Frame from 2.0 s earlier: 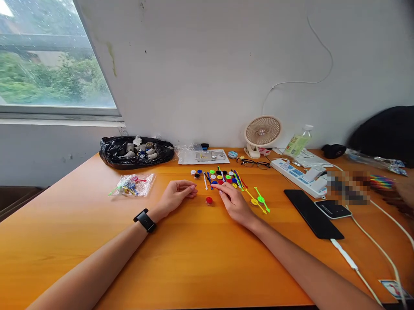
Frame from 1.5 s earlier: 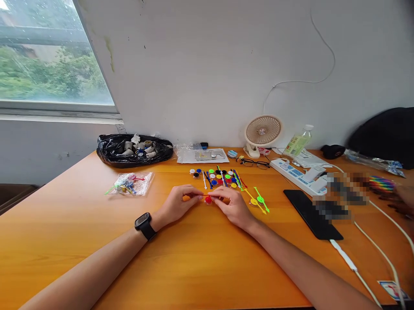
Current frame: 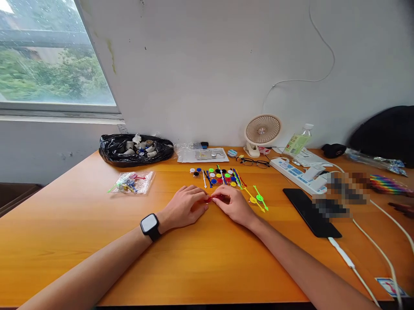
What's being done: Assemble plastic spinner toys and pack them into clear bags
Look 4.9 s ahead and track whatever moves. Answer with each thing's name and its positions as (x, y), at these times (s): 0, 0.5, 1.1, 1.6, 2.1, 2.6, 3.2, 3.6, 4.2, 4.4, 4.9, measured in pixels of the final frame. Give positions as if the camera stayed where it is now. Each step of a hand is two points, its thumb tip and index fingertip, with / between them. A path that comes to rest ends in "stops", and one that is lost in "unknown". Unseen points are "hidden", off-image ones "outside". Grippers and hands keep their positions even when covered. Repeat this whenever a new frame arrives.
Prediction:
white spinner disc: (192, 171) (192, 171) (192, 171) (192, 171) (192, 171) (192, 171) hidden hidden hidden (187, 177) (190, 180)
white spinner stick: (204, 180) (204, 180) (204, 180) (204, 180) (204, 180) (204, 180) (205, 181) (202, 183) (197, 179) (199, 169) (208, 166)
left hand: (208, 207)/(211, 203) (196, 194)/(201, 179) (206, 202)/(211, 190) (197, 190)/(202, 183) (191, 186)/(190, 190) (187, 187)/(190, 176) (193, 181)/(199, 172) (192, 182)/(200, 173) (188, 177)/(194, 176) (189, 177)/(192, 176) (195, 182)/(194, 181)
right hand: (214, 197)/(211, 198) (219, 188)/(212, 191) (220, 186)/(217, 185) (231, 178)/(231, 191) (223, 186)/(226, 197) (222, 186)/(223, 193) (207, 177)/(204, 178) (205, 179)/(203, 179) (202, 179)/(200, 179) (203, 169)/(203, 170) (208, 168)/(206, 171)

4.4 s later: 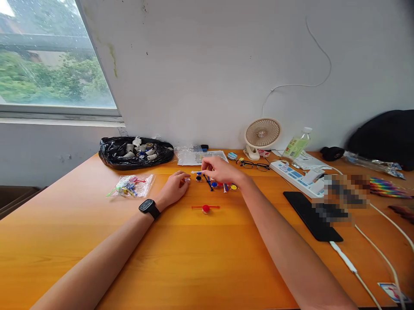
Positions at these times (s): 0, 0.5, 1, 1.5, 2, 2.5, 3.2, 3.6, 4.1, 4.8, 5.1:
red spinner disc: (206, 208) (206, 208) (207, 209) (247, 200) (249, 204) (252, 209) stops
red spinner stick: (206, 208) (206, 208) (203, 211) (247, 201) (251, 206) (257, 213) stops
white spinner disc: (188, 180) (190, 183) (192, 185) (197, 191) (210, 206) stops
white spinner stick: (200, 172) (209, 169) (207, 207) (243, 195) (219, 190) (206, 200) (210, 204) stops
left hand: (189, 180)/(192, 179) (196, 185)/(194, 184) (196, 186)/(196, 184) (202, 194)/(201, 191) (212, 215)/(214, 199) (206, 203)/(205, 190) (205, 205)/(209, 206) (204, 205)/(212, 204) (202, 208)/(214, 206) (203, 211)/(215, 211) (205, 211)/(212, 211)
right hand: (203, 172)/(203, 173) (209, 171)/(207, 175) (206, 210)/(207, 212) (247, 206)/(249, 205) (221, 194)/(212, 189) (212, 198)/(208, 198) (212, 200)/(214, 198) (213, 201)/(214, 199) (211, 202)/(211, 202) stops

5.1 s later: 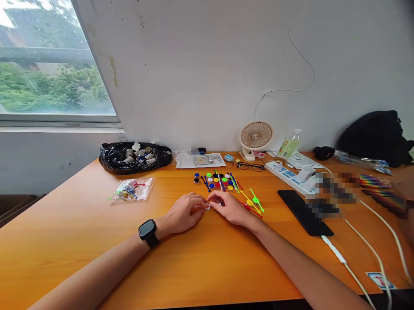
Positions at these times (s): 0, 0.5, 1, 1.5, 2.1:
left hand: (203, 211)/(209, 211) (199, 201)/(203, 190) (196, 197)/(199, 190) (205, 208)/(207, 204) (204, 206)/(207, 206)
right hand: (209, 203)/(207, 203) (214, 189)/(214, 191) (214, 196)/(216, 200) (206, 210)/(208, 211) (207, 206)/(205, 206)

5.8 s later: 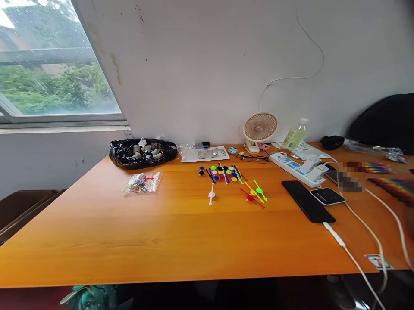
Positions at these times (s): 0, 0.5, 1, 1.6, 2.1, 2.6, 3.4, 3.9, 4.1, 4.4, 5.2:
white spinner disc: (212, 195) (212, 195) (212, 195) (230, 200) (238, 198) (249, 196) stops
white spinner stick: (212, 195) (212, 195) (212, 195) (225, 198) (236, 197) (251, 196) stops
black spinner disc: (201, 173) (201, 173) (201, 173) (201, 178) (210, 197) (210, 198) stops
black spinner stick: (210, 176) (210, 176) (210, 176) (210, 176) (210, 176) (210, 176) (210, 176) (205, 178) (204, 180) (205, 179) (207, 188)

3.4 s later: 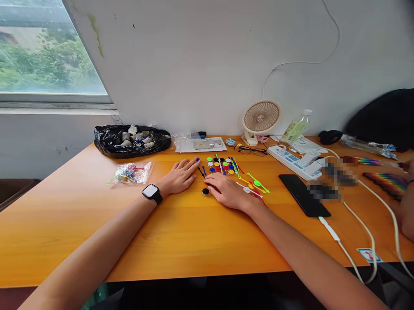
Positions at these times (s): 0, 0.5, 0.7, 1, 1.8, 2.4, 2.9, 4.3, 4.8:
black spinner stick: (201, 171) (200, 170) (200, 172) (200, 171) (202, 181) (201, 181) (204, 188) (208, 192) (206, 194)
left hand: (195, 176)/(201, 161) (195, 176)/(200, 159) (197, 173)/(201, 158) (194, 168)/(200, 161) (205, 201)/(213, 193) (198, 185)/(202, 176) (200, 190)/(203, 190) (206, 202)/(210, 192) (191, 178)/(195, 169)
right hand: (210, 186)/(203, 184) (209, 186)/(202, 181) (209, 186)/(200, 181) (210, 186)/(201, 180) (208, 185)/(204, 184) (206, 185)/(203, 187) (213, 190)/(211, 191) (215, 181)/(214, 178) (221, 168)/(224, 179)

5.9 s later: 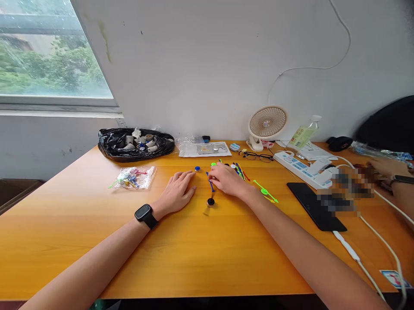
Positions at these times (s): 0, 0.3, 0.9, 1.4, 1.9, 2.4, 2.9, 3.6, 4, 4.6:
black spinner disc: (211, 201) (211, 201) (211, 201) (211, 201) (210, 202) hidden hidden (248, 197) (248, 197) hidden
black spinner stick: (210, 202) (210, 202) (210, 202) (210, 202) (212, 202) (233, 189) (239, 190) (249, 191) (249, 191) hidden
blue spinner disc: (197, 169) (197, 169) (197, 169) (195, 173) (192, 177) (205, 192) (213, 198) stops
blue spinner stick: (211, 182) (206, 173) (230, 174) (230, 176) (212, 194) (233, 198) (224, 188) (213, 196) stops
left hand: (195, 187)/(198, 175) (195, 187)/(197, 172) (195, 186)/(196, 169) (199, 182)/(204, 165) (196, 178)/(197, 180) (206, 194)/(212, 194) (209, 200)/(214, 184) (207, 198)/(211, 199) (207, 200)/(214, 198) (206, 192)/(208, 184)
right hand: (211, 179)/(212, 182) (209, 171)/(208, 173) (229, 168)/(231, 171) (229, 170)/(229, 175) (211, 199)/(212, 196) (236, 199)/(233, 201) (231, 189)/(231, 193) (214, 193)/(214, 192) (212, 194)/(214, 192) (218, 187)/(220, 185)

